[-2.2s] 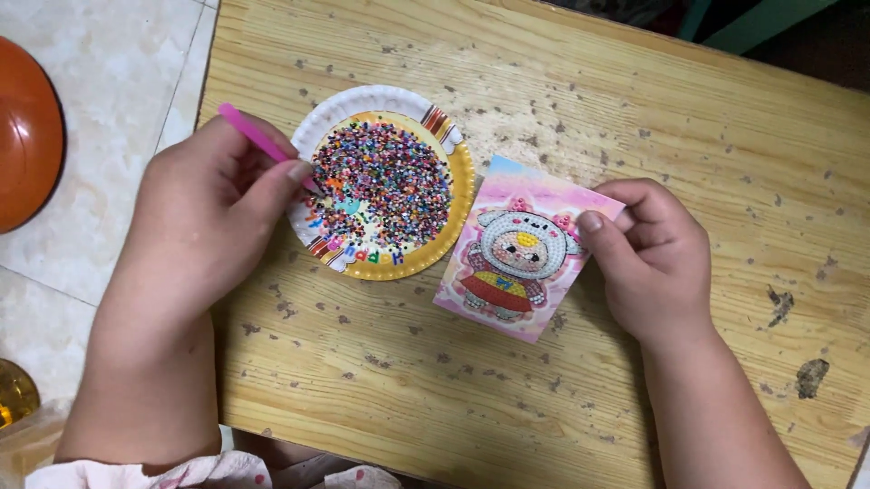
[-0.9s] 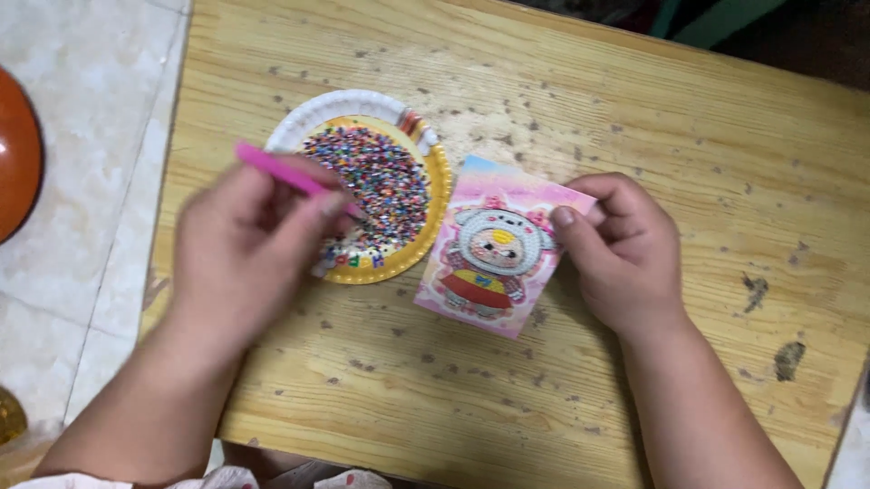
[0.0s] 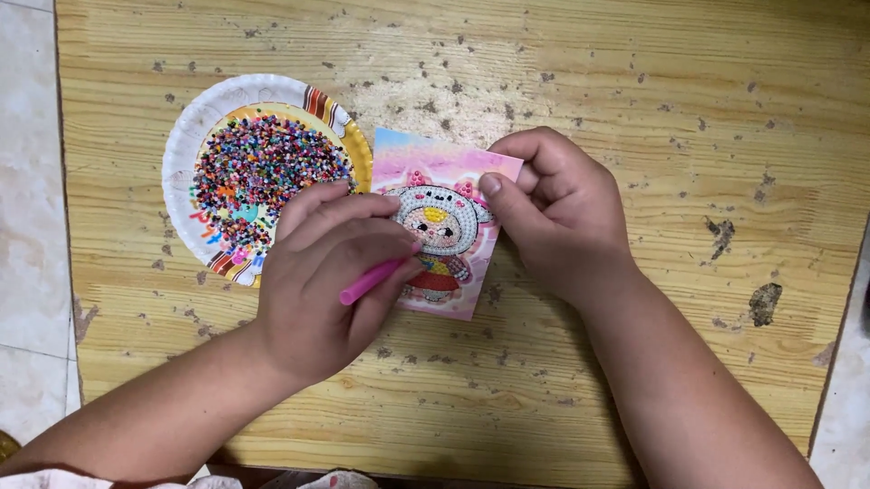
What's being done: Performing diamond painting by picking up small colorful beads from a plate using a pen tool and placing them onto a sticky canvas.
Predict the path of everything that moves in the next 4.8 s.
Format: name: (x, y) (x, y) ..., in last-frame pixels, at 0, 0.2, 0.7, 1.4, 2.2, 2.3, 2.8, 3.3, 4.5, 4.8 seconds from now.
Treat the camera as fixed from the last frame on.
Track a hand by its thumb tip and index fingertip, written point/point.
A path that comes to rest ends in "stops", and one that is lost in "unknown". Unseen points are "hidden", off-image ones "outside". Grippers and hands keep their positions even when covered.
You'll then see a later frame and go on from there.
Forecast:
pink diamond painting pen: (381, 274) (377, 272) (380, 267) (104, 175) (145, 182) (148, 184) (139, 183) (168, 184) (358, 355) (362, 354)
left hand: (416, 264)/(411, 253) (417, 261)/(408, 252) (417, 259)/(408, 251) (141, 183)/(159, 196) (178, 194)/(181, 202) (180, 194)/(186, 200) (171, 192)/(178, 204) (195, 194)/(197, 193) (384, 340)/(391, 320) (386, 338)/(397, 318)
right hand: (486, 182)/(486, 167) (487, 182)/(487, 164) (486, 183)/(489, 166) (498, 180)/(500, 161) (510, 176)/(514, 155) (509, 176)/(513, 155) (507, 175)/(513, 155) (502, 176)/(505, 158) (489, 181)/(492, 167) (490, 181)/(494, 165)

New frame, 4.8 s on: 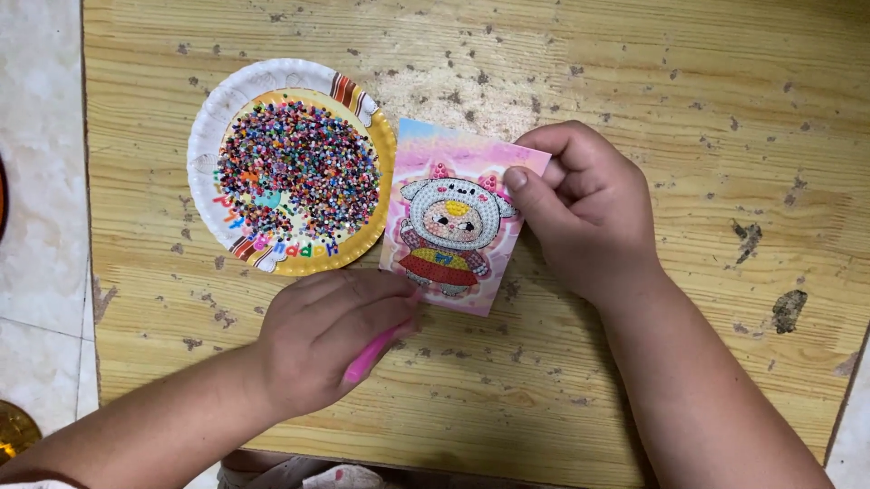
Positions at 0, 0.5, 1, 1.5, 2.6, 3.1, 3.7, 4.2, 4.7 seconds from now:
pink diamond painting pen: (378, 345) (379, 341) (353, 323) (80, 149) (186, 173) (145, 179) (252, 205) (251, 204) (357, 296)
left hand: (403, 330)/(414, 310) (407, 325)/(415, 306) (387, 314)/(395, 300) (126, 136)/(128, 140) (204, 178)/(219, 145) (167, 173)/(193, 170) (277, 208)/(282, 204) (279, 209)/(284, 201) (376, 309)/(392, 289)

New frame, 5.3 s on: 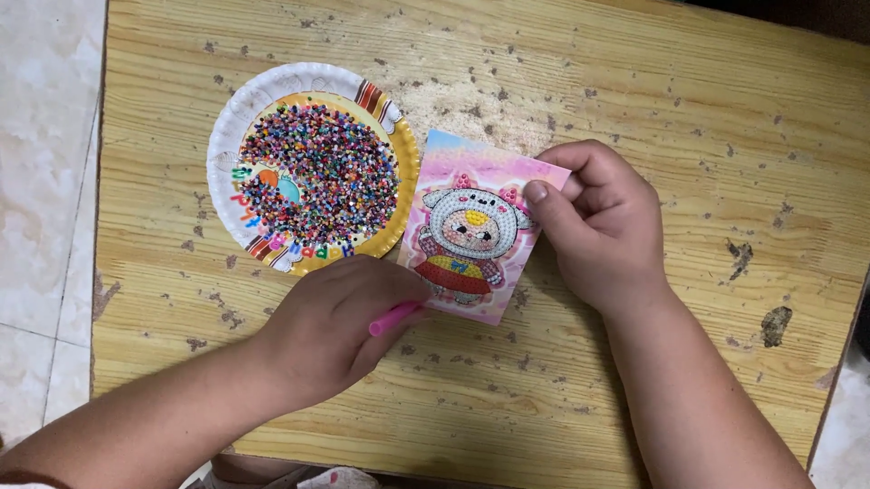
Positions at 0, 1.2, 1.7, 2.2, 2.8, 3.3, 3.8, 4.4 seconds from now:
pink diamond painting pen: (400, 314) (229, 226) (165, 143) (129, 132) (209, 178) (211, 155) (217, 156) (205, 160)
pink cartoon diamond painting card: (477, 228) (477, 229) (485, 231) (488, 236) stops
paper plate of colorful beads: (313, 168) (313, 168) (313, 168) (313, 168) (314, 212) stops
left hand: (415, 316)/(424, 295) (277, 226)/(291, 227) (198, 154)/(209, 175) (156, 132)/(187, 140) (230, 171)/(200, 228) (239, 166)/(238, 172) (243, 164)/(238, 177) (241, 161)/(246, 179)
right hand: (531, 186)/(537, 171) (535, 188)/(540, 169) (545, 188)/(550, 174) (548, 194)/(553, 180) stops

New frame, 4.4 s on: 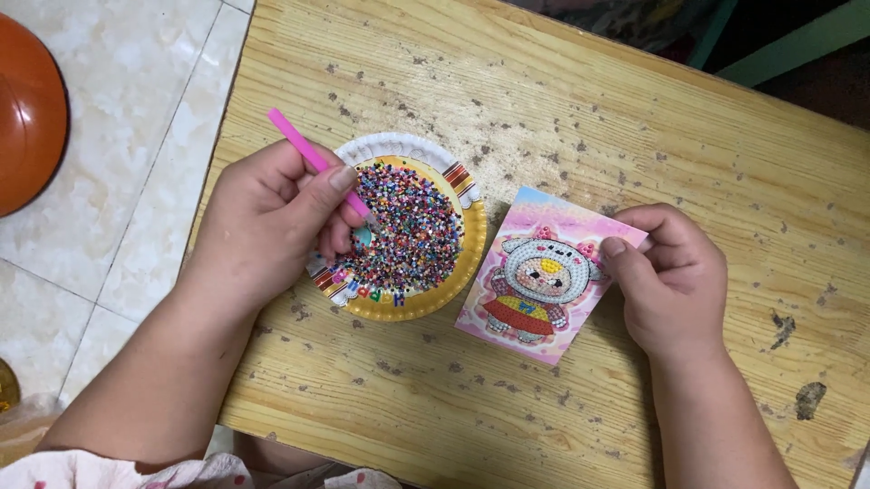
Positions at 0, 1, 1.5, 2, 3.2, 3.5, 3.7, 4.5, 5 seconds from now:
pink diamond painting pen: (324, 167) (330, 193) (470, 355) (470, 352) (227, 140) (251, 131) (284, 149) (291, 153) (303, 156)
left hand: (353, 173)/(353, 189) (365, 209)/(371, 209) (488, 360)/(498, 332) (489, 354)/(498, 329) (271, 135)/(279, 140) (294, 150)/(289, 141) (325, 174)/(318, 165) (319, 181)/(318, 183) (327, 169)/(333, 181)

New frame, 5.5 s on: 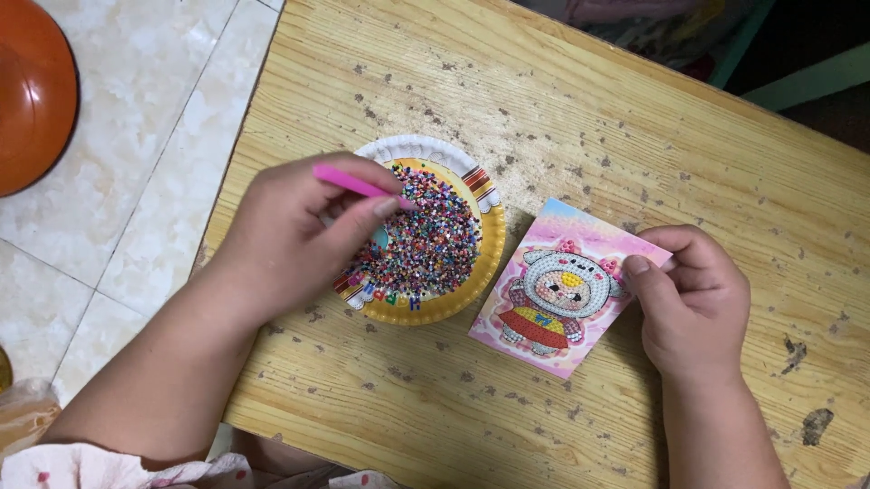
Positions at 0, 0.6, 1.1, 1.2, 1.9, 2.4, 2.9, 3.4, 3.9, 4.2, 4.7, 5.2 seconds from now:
pink diamond painting pen: (367, 189) (378, 195) (379, 198) (382, 200) (378, 195) (390, 214) (490, 383) (491, 375) (489, 378) (490, 372) (489, 370) (457, 323)
left hand: (393, 210)/(405, 196) (406, 215)/(412, 198) (408, 218)/(411, 199) (408, 216)/(413, 202) (406, 212)/(408, 196) (417, 235)/(437, 236) (512, 379)/(528, 356) (512, 369)/(523, 349) (509, 371)/(520, 351) (511, 367)/(522, 350) (507, 367)/(521, 347) (490, 335)/(498, 332)
right hand: (632, 258)/(638, 248) (633, 258)/(638, 247) (632, 259)/(636, 248) (632, 259)/(637, 249) (631, 259)/(635, 250) (625, 256)/(631, 245) (622, 256)/(621, 245) stops

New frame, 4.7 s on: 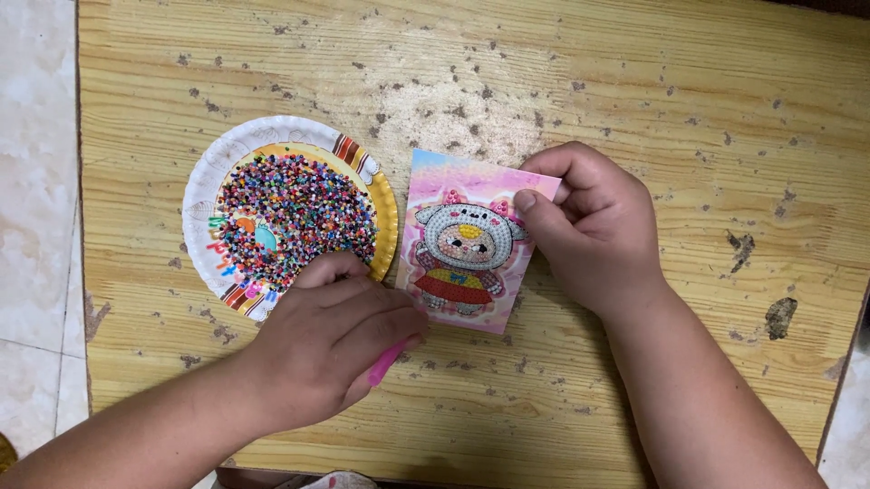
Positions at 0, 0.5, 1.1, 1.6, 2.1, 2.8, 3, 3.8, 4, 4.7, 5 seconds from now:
pink diamond painting pen: (390, 355) (328, 318) (289, 225) (289, 224) (290, 224) (384, 354) (388, 350) (392, 348) (377, 348) (265, 225) (275, 222)
left hand: (409, 347)/(424, 321) (362, 323)/(386, 314) (322, 225)/(323, 211) (323, 225)/(324, 211) (324, 226)/(326, 212) (411, 345)/(419, 323) (414, 344)/(422, 322) (414, 340)/(425, 319) (400, 343)/(417, 325) (296, 226)/(308, 215) (305, 230)/(308, 222)

